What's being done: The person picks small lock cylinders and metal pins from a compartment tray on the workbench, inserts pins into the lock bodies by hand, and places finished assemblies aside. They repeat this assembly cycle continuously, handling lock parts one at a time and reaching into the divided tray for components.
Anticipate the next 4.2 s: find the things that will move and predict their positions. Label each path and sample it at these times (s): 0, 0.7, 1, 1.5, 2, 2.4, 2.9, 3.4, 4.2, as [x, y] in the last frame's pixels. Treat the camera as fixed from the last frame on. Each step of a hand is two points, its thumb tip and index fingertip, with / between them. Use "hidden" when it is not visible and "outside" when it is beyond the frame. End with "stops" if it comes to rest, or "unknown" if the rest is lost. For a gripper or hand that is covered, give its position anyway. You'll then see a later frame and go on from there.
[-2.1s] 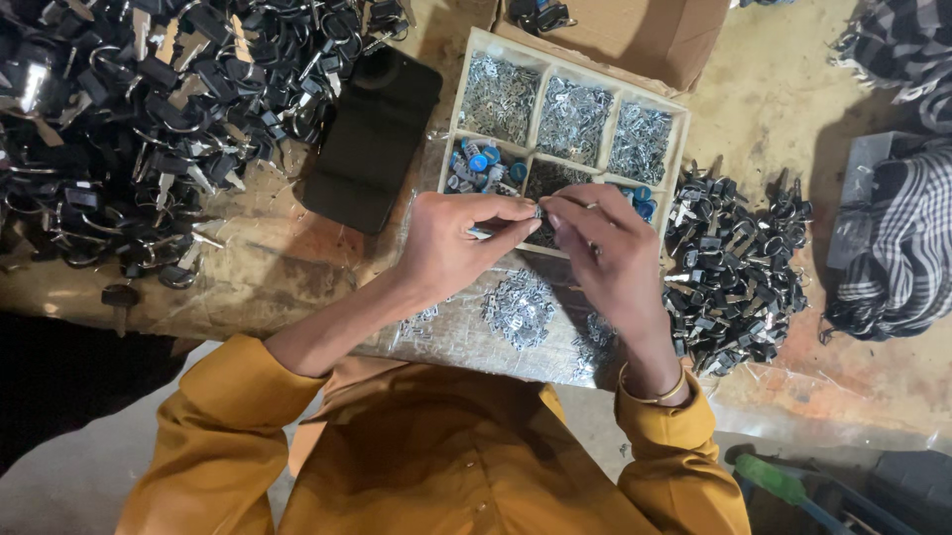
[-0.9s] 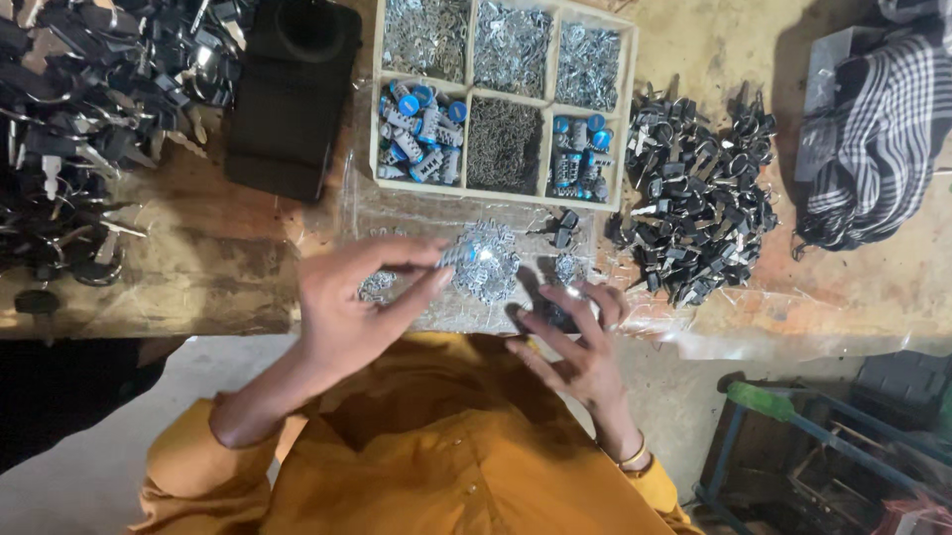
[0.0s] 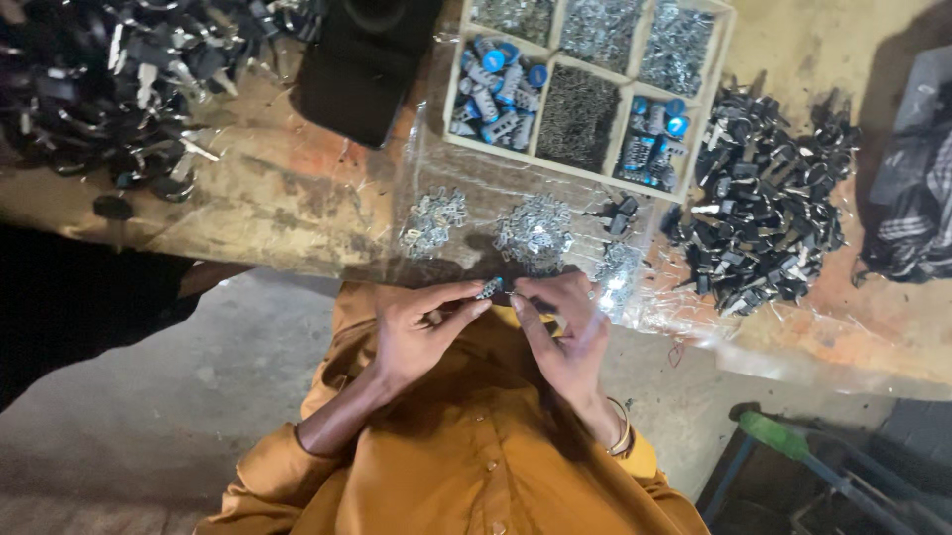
blue-capped lock cylinder: [491, 288] [416, 272] [465, 286] [500, 294] stops
left hand: [479, 307]/[476, 286] [408, 295]/[400, 279] [453, 305]/[450, 286] [485, 312]/[485, 291] stops
right hand: [519, 303]/[525, 286] [461, 304]/[454, 279] [530, 284]/[532, 272] [519, 305]/[522, 296] [514, 313]/[534, 303] [580, 303]/[598, 283] [551, 325]/[582, 292] [535, 321]/[533, 302] [554, 318]/[578, 291]

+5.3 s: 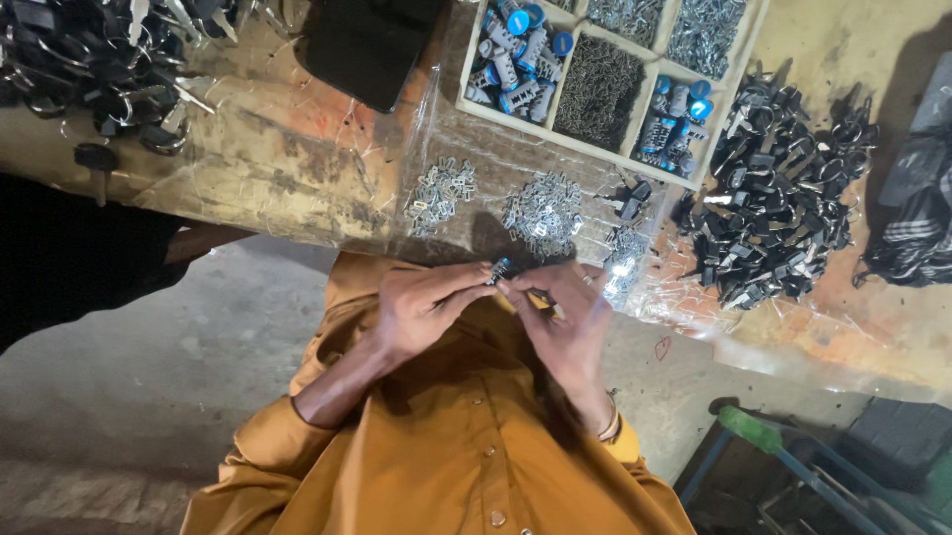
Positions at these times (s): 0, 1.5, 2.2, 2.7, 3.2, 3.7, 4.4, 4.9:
blue-capped lock cylinder: [500, 270] [484, 259] [454, 252] [476, 257] [480, 260] [490, 268] [502, 280] [501, 277]
black-headed keys on a ring: [632, 199] [632, 199] [632, 199] [632, 199] [632, 199] [632, 199] [641, 259] [536, 279]
left hand: [482, 287]/[482, 268] [466, 279]/[468, 263] [437, 271]/[436, 253] [468, 274]/[457, 256] [466, 282]/[463, 265] [485, 317]/[494, 302] [492, 281]/[499, 266] [500, 288]/[494, 268]
right hand: [505, 289]/[519, 281] [492, 277]/[510, 260] [527, 261]/[526, 252] [492, 274]/[495, 265] [486, 280]/[504, 269] [496, 317]/[509, 296] [627, 260]/[643, 248] [516, 288]/[523, 267]

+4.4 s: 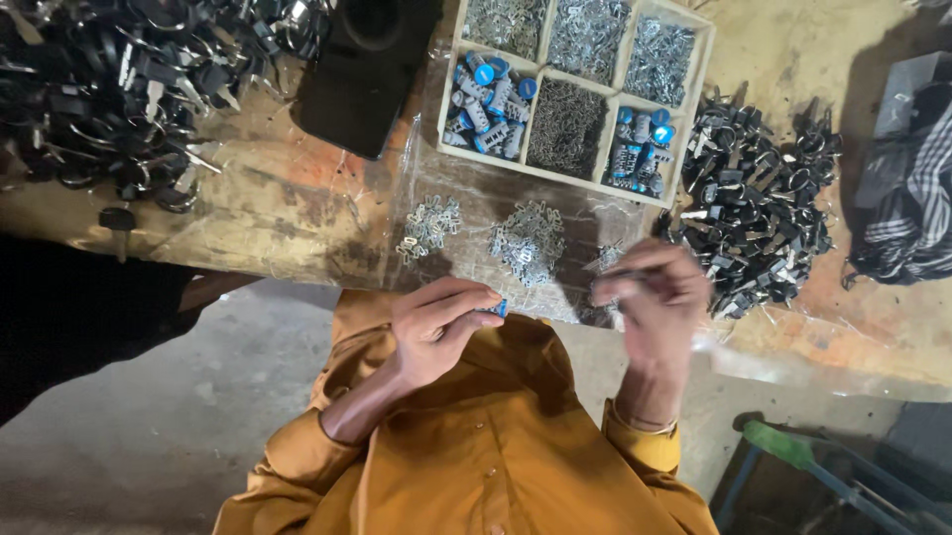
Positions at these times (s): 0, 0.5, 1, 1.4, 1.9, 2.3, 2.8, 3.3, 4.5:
black-headed keys on a ring: [628, 279] [528, 305] hidden hidden hidden hidden hidden hidden hidden
blue-capped lock cylinder: hidden hidden hidden hidden hidden hidden hidden [616, 157] [559, 130]
black-headed keys on a ring: hidden hidden hidden hidden hidden hidden [679, 258] [722, 219] [618, 226]
left hand: [488, 309]/[492, 295] [495, 315]/[487, 297] [505, 301]/[491, 277] [504, 318]/[499, 285] [553, 235]/[561, 210] [593, 160]/[615, 148] [619, 178]/[620, 147] [630, 182]/[618, 159] [557, 149]/[563, 117]
right hand: [615, 280]/[628, 268] [510, 315]/[514, 294] outside [691, 186]/[703, 151] [701, 220]/[716, 216] [722, 235]/[733, 206] [658, 237]/[671, 232] [725, 230]/[727, 231] [611, 235]/[626, 222]

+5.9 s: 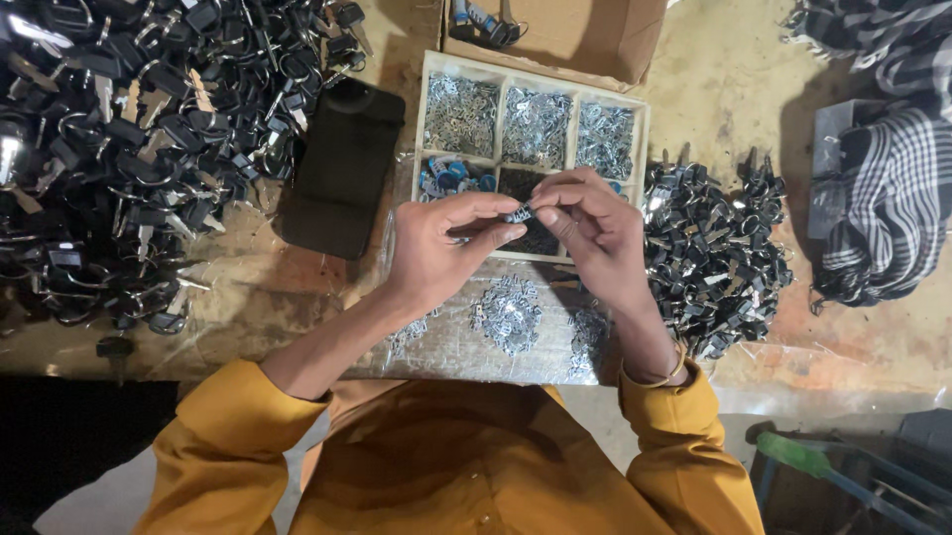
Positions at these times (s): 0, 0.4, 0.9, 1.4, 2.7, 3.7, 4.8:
right hand: [541, 218]/[538, 203] [537, 220]/[535, 205] [536, 223]/[532, 212] [542, 227]/[540, 214] [535, 224]/[529, 209] [559, 214]/[566, 199] [539, 228]/[537, 210]

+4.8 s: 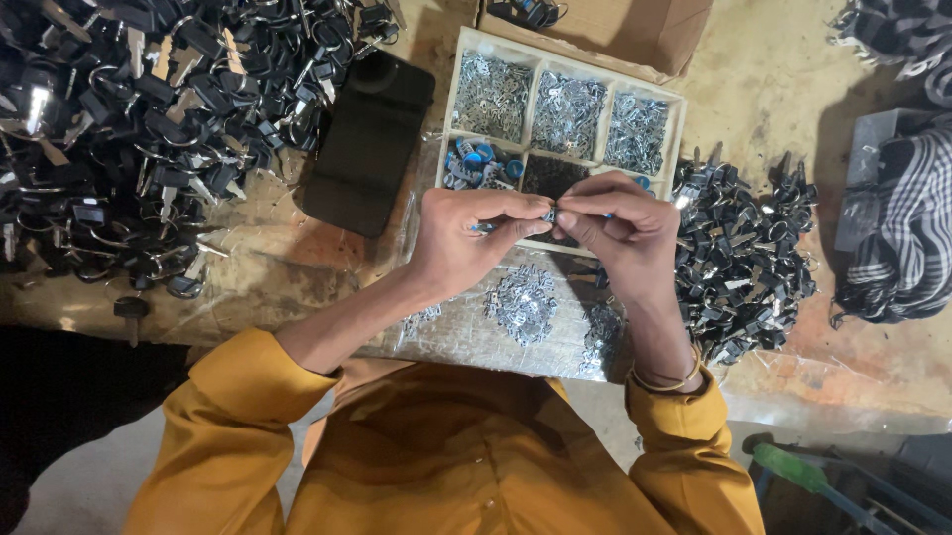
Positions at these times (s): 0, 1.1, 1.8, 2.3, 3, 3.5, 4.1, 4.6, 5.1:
blue-capped lock cylinder: [546, 215] [551, 220] [555, 221] [550, 217] [556, 216] [555, 207] [519, 233] [412, 327] [463, 361]
left hand: [537, 221]/[541, 204] [537, 223]/[542, 213] [537, 224]/[544, 214] [536, 219]/[543, 210] [532, 218]/[541, 206] [538, 216]/[539, 203] [498, 243]/[494, 217] [403, 337]/[394, 319] [451, 374]/[445, 357]
right hand: [563, 220]/[563, 201] [568, 224]/[566, 207] [570, 222]/[565, 210] [564, 223]/[563, 204] [576, 220]/[571, 202] [616, 201]/[614, 176] [570, 311]/[582, 302] [451, 359]/[473, 314] [514, 368]/[512, 348]

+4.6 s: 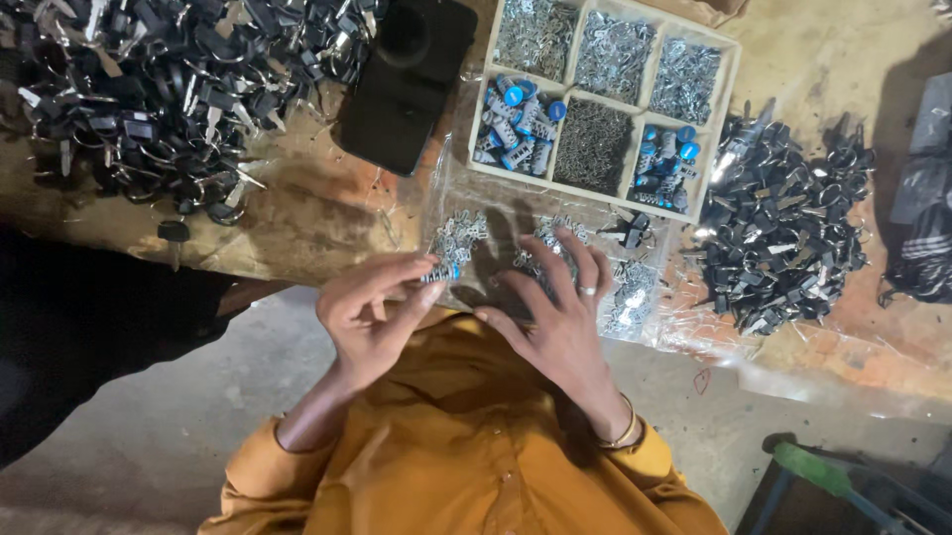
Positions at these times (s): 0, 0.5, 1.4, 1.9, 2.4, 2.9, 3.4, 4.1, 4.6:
blue-capped lock cylinder: [442, 272] [488, 317] [521, 314] [487, 306] [502, 310] [487, 307] [498, 310] [522, 312] [506, 311]
left hand: [432, 283]/[424, 262] [476, 329]/[471, 311] [504, 331]/[507, 317] [474, 322]/[473, 303] [488, 321]/[489, 304] [473, 321]/[473, 305] [479, 323]/[483, 308] [503, 331]/[510, 318] [489, 323]/[491, 306]
right hand: [477, 312]/[502, 268] [540, 328]/[539, 307] [530, 328]/[544, 314] [514, 322]/[522, 297] [530, 324]/[525, 308] [508, 300]/[514, 282] [530, 337]/[525, 324] [534, 332]/[542, 317] [567, 339]/[618, 292]

